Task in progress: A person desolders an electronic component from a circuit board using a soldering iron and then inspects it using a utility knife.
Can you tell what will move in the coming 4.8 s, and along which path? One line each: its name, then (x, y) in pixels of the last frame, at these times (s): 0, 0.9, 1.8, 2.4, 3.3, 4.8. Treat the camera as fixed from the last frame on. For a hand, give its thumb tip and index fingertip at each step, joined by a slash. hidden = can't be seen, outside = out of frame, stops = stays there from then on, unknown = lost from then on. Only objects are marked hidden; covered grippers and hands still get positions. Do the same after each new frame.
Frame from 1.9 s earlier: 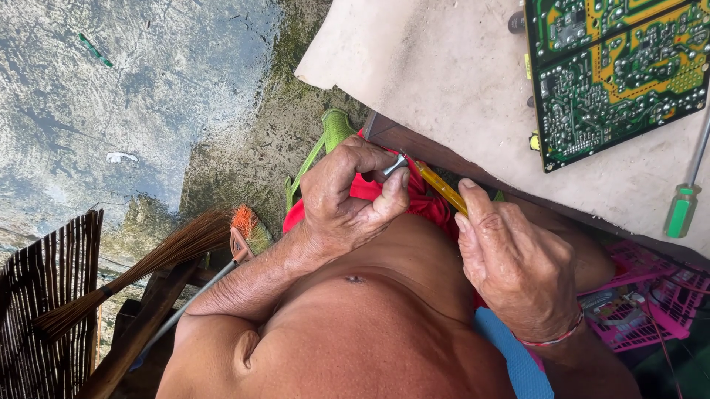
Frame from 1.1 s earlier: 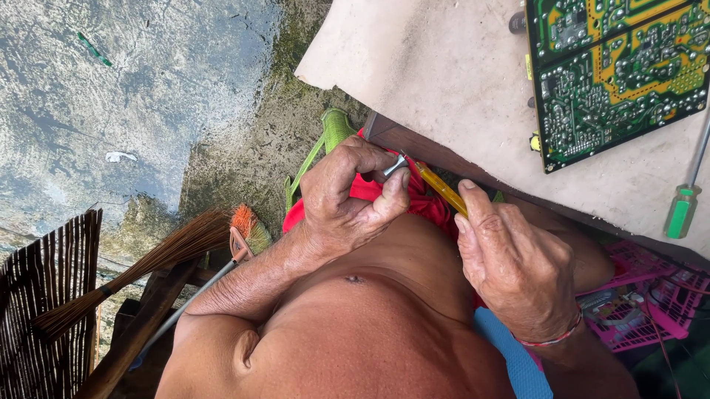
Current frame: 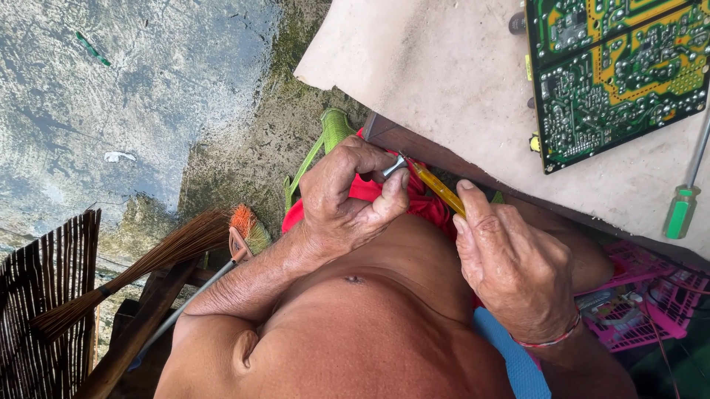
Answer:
small black capacitor: (394, 166) (393, 167) (390, 168) (390, 168) (389, 194) outside
yellow utility knife: (445, 192) (443, 192) (442, 193) (441, 193) (503, 220) (670, 313)
left hand: (403, 172)/(391, 169) (404, 169)/(391, 168) (403, 169)/(388, 171) (404, 168)/(389, 170) (397, 200)/(387, 197) outside
right hand: (461, 219)/(463, 184) (462, 220)/(465, 185) (464, 220)/(466, 188) (464, 220)/(466, 186) (503, 255)/(517, 216) (659, 333)/(686, 313)

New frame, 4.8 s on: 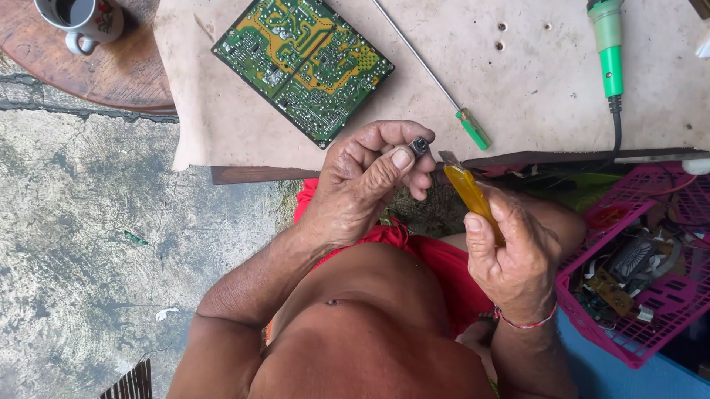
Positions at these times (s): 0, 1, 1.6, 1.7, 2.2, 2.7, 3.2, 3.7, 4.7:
small black capacitor: (419, 146) (239, 186) (239, 188) (240, 188) (247, 189) stops
yellow utility knife: (473, 197) (303, 195) (294, 195) (292, 195) (296, 196) (295, 194) (295, 196) (292, 193) (295, 190)
left hand: (410, 155)/(429, 137) (243, 192)/(235, 190) (247, 191)/(236, 190) (249, 190)/(236, 190) (255, 191)/(241, 191) stops
right hand: (474, 216)/(486, 191) (317, 207)/(307, 183) (313, 207)/(293, 180) (311, 208)/(290, 180) (317, 208)/(293, 180) (314, 206)/(292, 179) (316, 205)/(291, 178) stops

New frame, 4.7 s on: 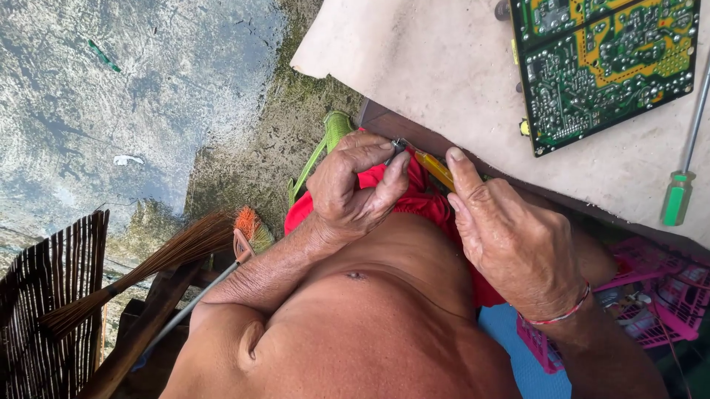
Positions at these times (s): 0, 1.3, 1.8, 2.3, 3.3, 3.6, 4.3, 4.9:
small black capacitor: (396, 149) (692, 267) outside outside (703, 225) (706, 235) outside outside
yellow utility knife: (440, 173) (609, 304) (577, 284) (566, 280) (553, 274) (662, 294) outside outside
left hand: (404, 156)/(387, 153) (691, 269)/(709, 241) outside outside (680, 238)/(678, 223) (693, 249)/(685, 237) outside outside
right hand: (453, 194)/(452, 154) (588, 314)/(577, 306) (555, 294)/(549, 290) (545, 287)/(541, 281) (533, 282)/(524, 282) (638, 309)/(633, 291) outside outside

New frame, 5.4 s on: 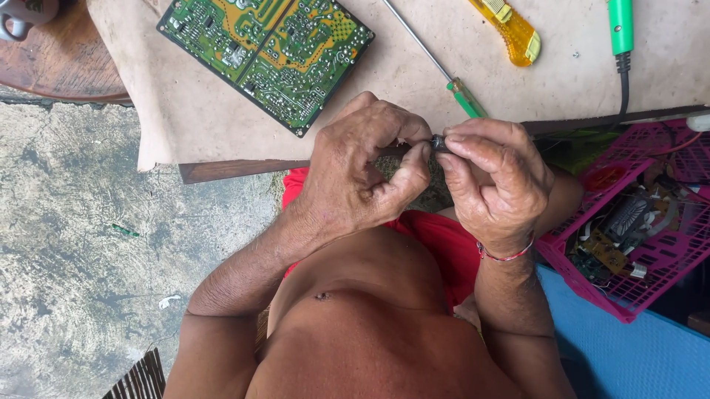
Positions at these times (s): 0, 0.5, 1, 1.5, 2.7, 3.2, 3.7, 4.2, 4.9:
small black capacitor: (440, 143) (437, 151) (433, 152) (433, 154) (420, 148) (413, 129) hidden hidden hidden
green and orange circuit board: (266, 40) (266, 40) (266, 40) (266, 40) (266, 40) (266, 40) (266, 40) (268, 35) outside
left hand: (418, 145)/(424, 148) (410, 149)/(421, 146) (410, 149)/(423, 141) (405, 153)/(419, 156) (398, 149)/(396, 148) (357, 133)/(365, 142) (233, 117)/(235, 115) (286, 132)/(190, 23) (262, 133)/(114, 13)
right hand: (446, 151)/(455, 141) (438, 160)/(440, 139) (435, 162)/(437, 144) (438, 162)/(438, 145) (428, 159)/(429, 137) (420, 126)/(413, 112) unknown

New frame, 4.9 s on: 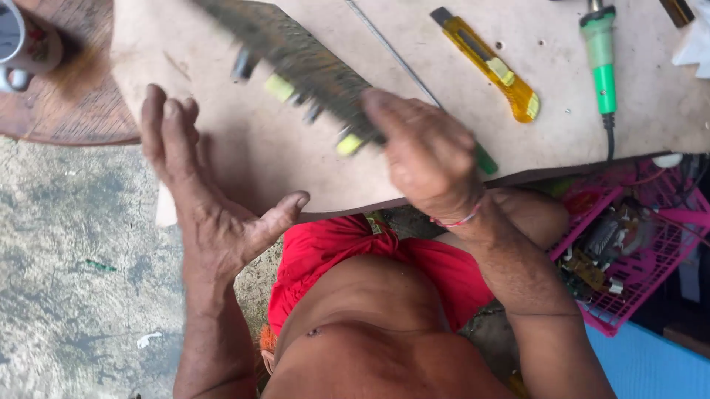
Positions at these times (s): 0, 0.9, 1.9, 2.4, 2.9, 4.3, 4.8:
green and orange circuit board: (291, 64) (348, 77) (351, 85) (359, 87) (337, 90) (314, 124) (315, 130)
left hand: (306, 202)/(181, 104) (315, 194)/(230, 103) (316, 191)/(256, 108) (311, 184)/(261, 112) (340, 177)/(295, 126) (298, 217)/(283, 206) (303, 220)/(284, 202)
right hand: (386, 121)/(375, 103) (403, 120)/(397, 102) (396, 130)/(390, 100) (397, 133)/(391, 103) (387, 152)/(385, 146) (322, 191)/(312, 190) (326, 199)/(311, 194)

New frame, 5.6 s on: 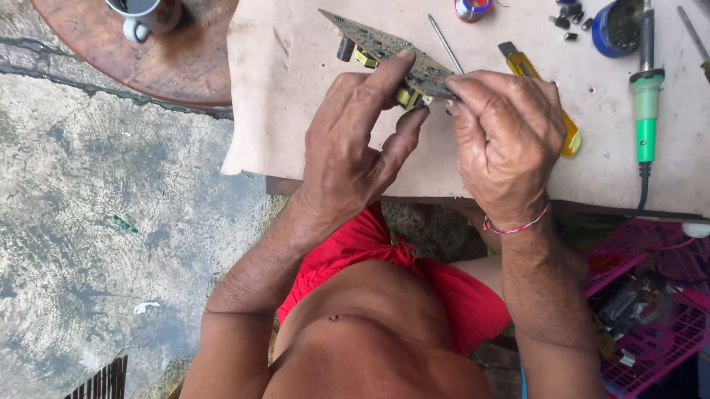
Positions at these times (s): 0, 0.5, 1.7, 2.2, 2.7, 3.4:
green and orange circuit board: (390, 60) (410, 33) outside (452, 16) (501, 53) (526, 80)
left hand: (420, 111)/(403, 60) (420, 57)/(398, 10) outside outside (457, 34)/(475, 18) (483, 71)/(500, 48)
right hand: (454, 95)/(450, 81) (452, 34)/(450, 21) outside outside outside outside/(576, 17)

